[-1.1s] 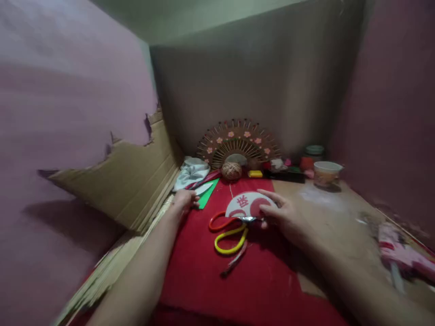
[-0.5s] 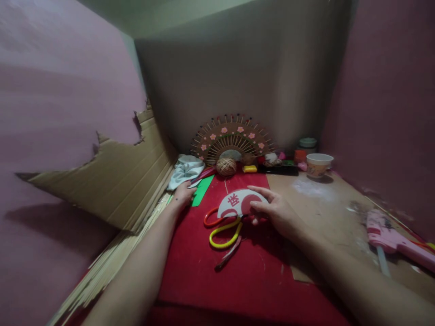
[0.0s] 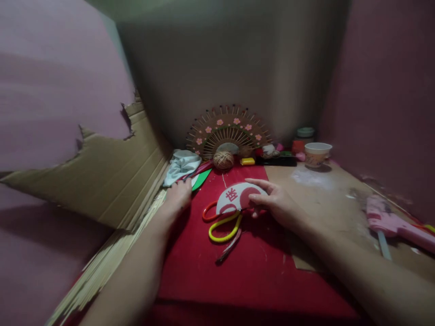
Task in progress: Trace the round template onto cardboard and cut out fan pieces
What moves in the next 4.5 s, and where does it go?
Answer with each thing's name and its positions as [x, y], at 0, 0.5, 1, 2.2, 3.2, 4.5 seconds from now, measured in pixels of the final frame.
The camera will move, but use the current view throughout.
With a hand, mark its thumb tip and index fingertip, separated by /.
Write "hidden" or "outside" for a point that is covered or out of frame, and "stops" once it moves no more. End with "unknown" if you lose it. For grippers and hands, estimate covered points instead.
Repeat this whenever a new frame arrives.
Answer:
semicircular cardboard template with red and white print: [239, 197] [239, 200] [239, 202] [239, 184] [257, 184] [256, 196]
green paper sheet: hidden [189, 178] [187, 177] [186, 189] stops
right hand: [249, 197]/[246, 180] [249, 199]/[245, 181] [249, 201]/[243, 183] [251, 185]/[249, 186] [260, 183]/[259, 182] [263, 183]/[254, 183]

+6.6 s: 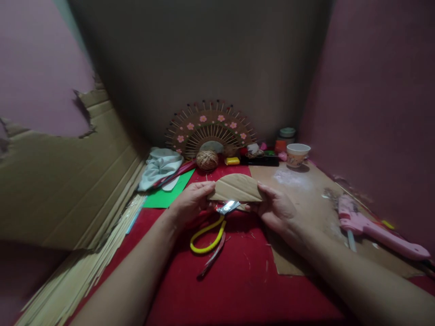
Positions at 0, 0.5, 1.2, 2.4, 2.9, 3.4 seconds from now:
semicircular cardboard template with red and white print: [235, 189] [235, 220] [237, 214] [257, 191] [259, 189] [261, 188]
scissors with red and yellow handles: [216, 224] [216, 224] [216, 224] [180, 206] [177, 212] [177, 212]
long curved cardboard scrap: [214, 255] [214, 255] [214, 255] [214, 255] [247, 318] hidden
short brown cardboard scrap: [245, 207] [245, 207] [245, 207] [245, 207] [229, 253] hidden
left hand: [219, 186]/[226, 187] [221, 196]/[223, 198] [220, 185]/[224, 186] [184, 208]/[186, 197] [217, 249]/[221, 261] [224, 284]/[237, 259]
right hand: [256, 185]/[251, 181] [243, 222]/[230, 202] [238, 213]/[232, 201] [261, 185]/[260, 173] [263, 184]/[262, 172] [265, 184]/[264, 170]

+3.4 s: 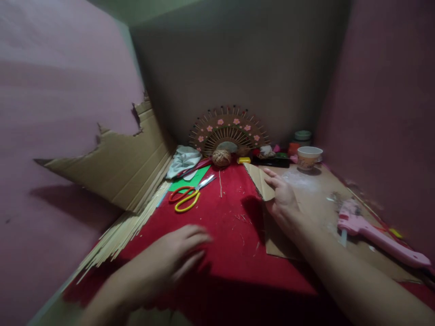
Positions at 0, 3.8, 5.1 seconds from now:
semicircular cardboard template with red and white print: [260, 182] [248, 152] [174, 228]
large cardboard sheet with cutouts: [121, 165] [235, 215] [212, 220]
blue striped pencil: [162, 198] [163, 202] [163, 211]
left hand: [218, 243]/[231, 232] [163, 211]/[166, 209] [163, 225]/[166, 222]
right hand: [263, 178]/[265, 167] [248, 153]/[250, 141] [182, 237]/[177, 217]

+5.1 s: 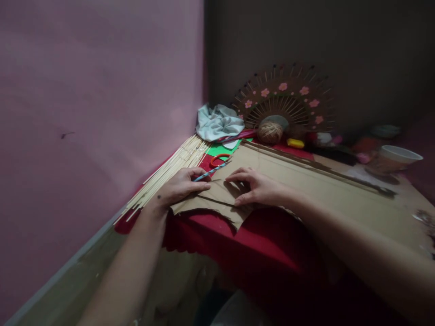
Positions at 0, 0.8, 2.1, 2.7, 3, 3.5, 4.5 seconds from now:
semicircular cardboard template with red and white print: [223, 193] [217, 194] [229, 198] [227, 200] [223, 200] [229, 198] [230, 200]
blue striped pencil: [211, 171] [202, 164] [208, 173] [211, 173] [208, 167] [207, 170] [212, 175]
left hand: [212, 186]/[212, 183] [207, 172]/[201, 181] [216, 187]/[212, 182] [217, 189]/[213, 182] [210, 179]/[209, 179] [210, 187]/[210, 181] [212, 189]/[212, 182]
right hand: [233, 204]/[224, 182] [227, 202]/[218, 194] [244, 202]/[231, 191] [240, 206]/[229, 205] [235, 215]/[227, 213] [217, 235]/[222, 204] [258, 200]/[234, 205]

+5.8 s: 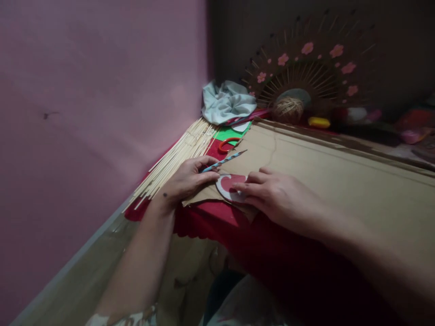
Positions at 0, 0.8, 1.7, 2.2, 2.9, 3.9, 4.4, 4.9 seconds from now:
semicircular cardboard template with red and white print: [235, 188] [232, 188] [233, 186] [233, 186] [227, 182] [254, 184] [235, 191] [237, 190]
blue striped pencil: [223, 162] [222, 161] [206, 153] [216, 158] [210, 156] [219, 166] [224, 171] [228, 174]
left hand: [223, 176]/[223, 169] [219, 175]/[222, 167] [210, 163]/[212, 164] [213, 170]/[217, 166] [204, 167]/[210, 159] unknown
right hand: [242, 198]/[235, 196] [240, 202]/[233, 195] [231, 220]/[232, 194] [231, 215]/[230, 195] [228, 208]/[220, 183] [220, 202]/[218, 191] [251, 196]/[227, 190] [249, 201]/[230, 193]

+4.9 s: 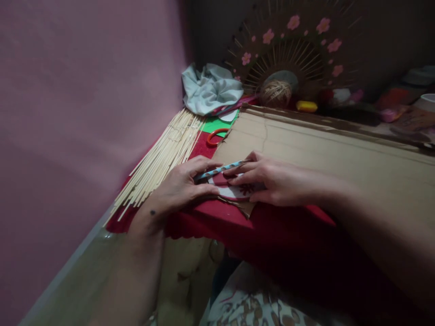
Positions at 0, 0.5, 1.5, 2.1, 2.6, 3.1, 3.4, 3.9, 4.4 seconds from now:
semicircular cardboard template with red and white print: [231, 186] [229, 184] [239, 184] [235, 184] [235, 183] [233, 182] [225, 182] [225, 178] [221, 178]
blue striped pencil: [220, 169] [224, 170] [221, 168] [219, 164] [220, 166] [203, 153] [193, 147] [200, 153] [206, 151]
left hand: [222, 190]/[227, 167] [222, 189]/[228, 168] [224, 189]/[228, 166] [222, 189]/[218, 171] [222, 189]/[219, 171] [209, 166]/[207, 158] [201, 162]/[200, 156] [198, 167]/[200, 152] [198, 170]/[205, 153]
right hand: [245, 196]/[225, 190] [244, 198]/[229, 189] [268, 186]/[240, 175] [264, 187]/[243, 184] [264, 186]/[242, 185] [263, 187]/[237, 183] [246, 192]/[220, 177] [234, 196]/[214, 182] [228, 192]/[211, 180]

